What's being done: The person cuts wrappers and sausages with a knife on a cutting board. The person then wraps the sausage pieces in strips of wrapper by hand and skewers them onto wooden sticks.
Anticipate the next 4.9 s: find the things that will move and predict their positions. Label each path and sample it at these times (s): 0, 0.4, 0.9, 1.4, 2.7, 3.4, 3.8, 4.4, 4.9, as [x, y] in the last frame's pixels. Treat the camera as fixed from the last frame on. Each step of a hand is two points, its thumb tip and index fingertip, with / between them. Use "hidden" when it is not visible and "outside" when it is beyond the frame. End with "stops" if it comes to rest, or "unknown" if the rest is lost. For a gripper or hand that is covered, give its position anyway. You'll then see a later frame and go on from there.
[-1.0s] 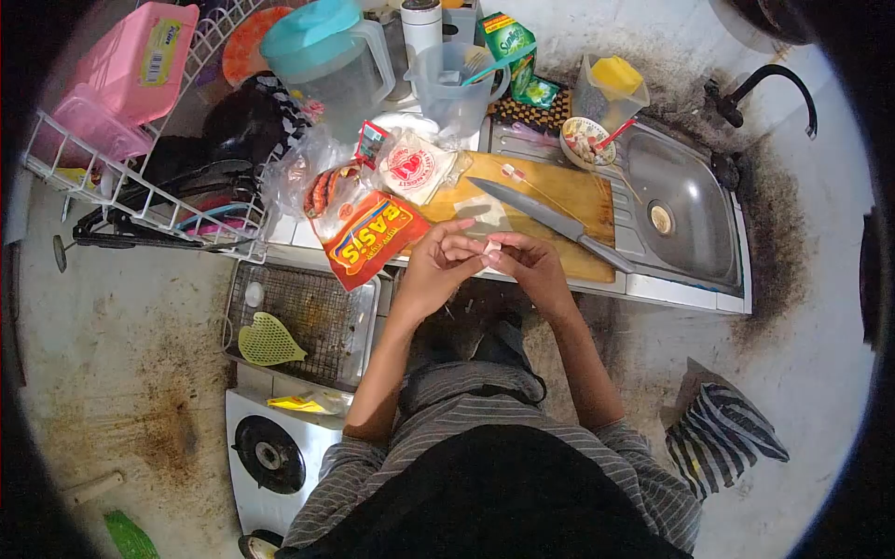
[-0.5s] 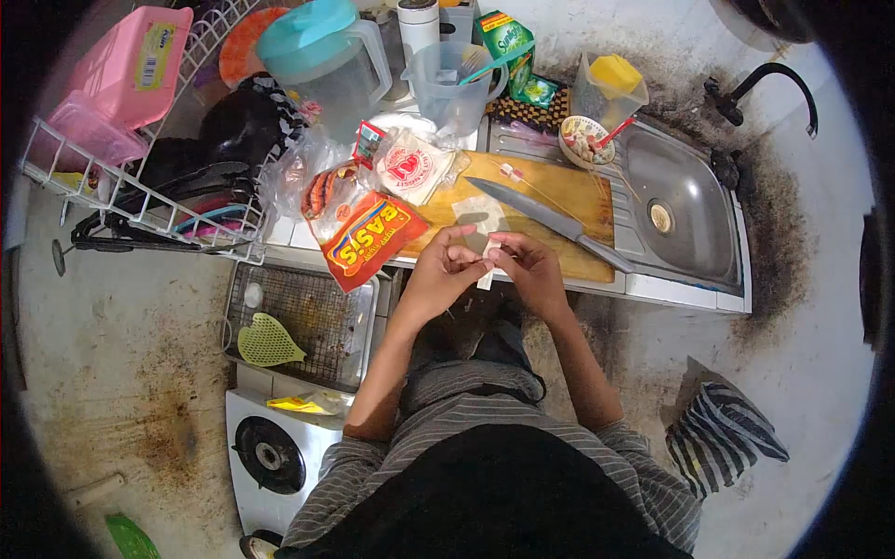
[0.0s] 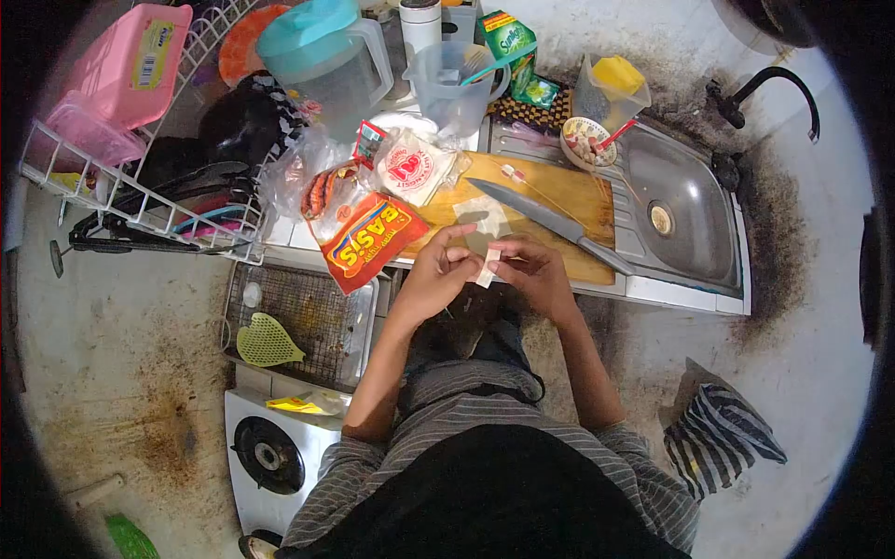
sausage piece wrapped in a white wrapper strip: [489, 263] [484, 267] [483, 259] [488, 259] [443, 248] [408, 223] [414, 227] [427, 230] [430, 232]
wooden skewer with sausage pieces: [531, 187] [531, 187] [531, 187] [531, 187] [526, 181] [478, 245] stops
left hand: [479, 263]/[473, 230] [480, 257]/[474, 230] [476, 266]/[469, 230] [472, 264]/[467, 232] [436, 255]/[443, 241] [402, 228]/[405, 211] [410, 232]/[409, 216] [427, 239]/[423, 223] [410, 228]/[425, 231]
right hand: [495, 267]/[491, 246] [490, 276]/[489, 246] [489, 262]/[482, 246] [494, 262]/[492, 247] [542, 192]/[544, 187] [507, 264]/[509, 258] stops

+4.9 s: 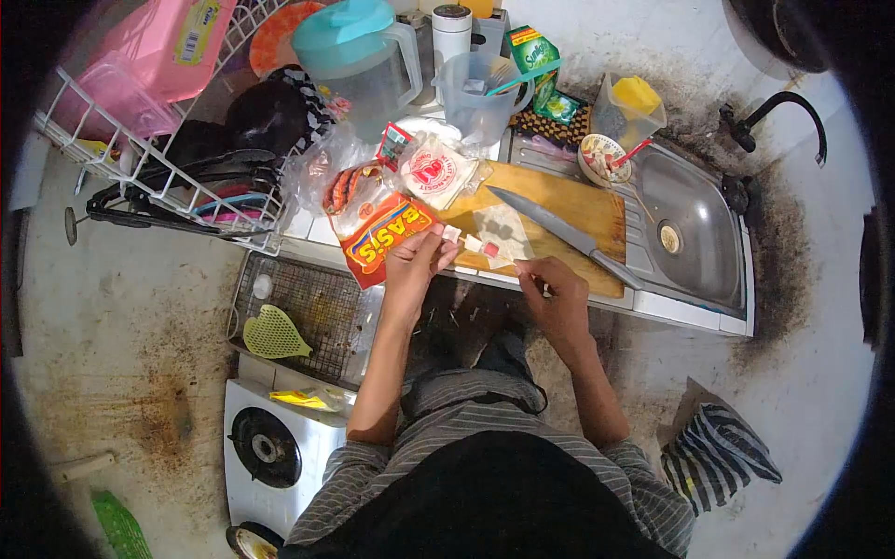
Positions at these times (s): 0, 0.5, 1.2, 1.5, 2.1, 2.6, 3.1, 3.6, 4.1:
sausage piece wrapped in a white wrapper strip: [452, 233] [468, 232] [524, 205] [574, 176] [615, 147] hidden hidden hidden hidden
wooden skewer with sausage pieces: [498, 253] [510, 250] [562, 229] [609, 203] [629, 169] hidden hidden hidden hidden
left hand: [433, 229]/[447, 232] [453, 227]/[465, 227] [534, 216]/[531, 195] [565, 179]/[563, 172] [553, 186]/[549, 183] [455, 378]/[476, 379] [502, 520]/[497, 521] [457, 488]/[456, 489] [483, 414]/[477, 418]
right hand: [523, 274]/[523, 266] [531, 271]/[533, 266] [589, 256]/[589, 245] [641, 237]/[639, 233] [634, 192]/[630, 177] [511, 381]/[499, 370] [508, 399]/[512, 391] [501, 424]/[498, 417] [588, 376]/[589, 366]

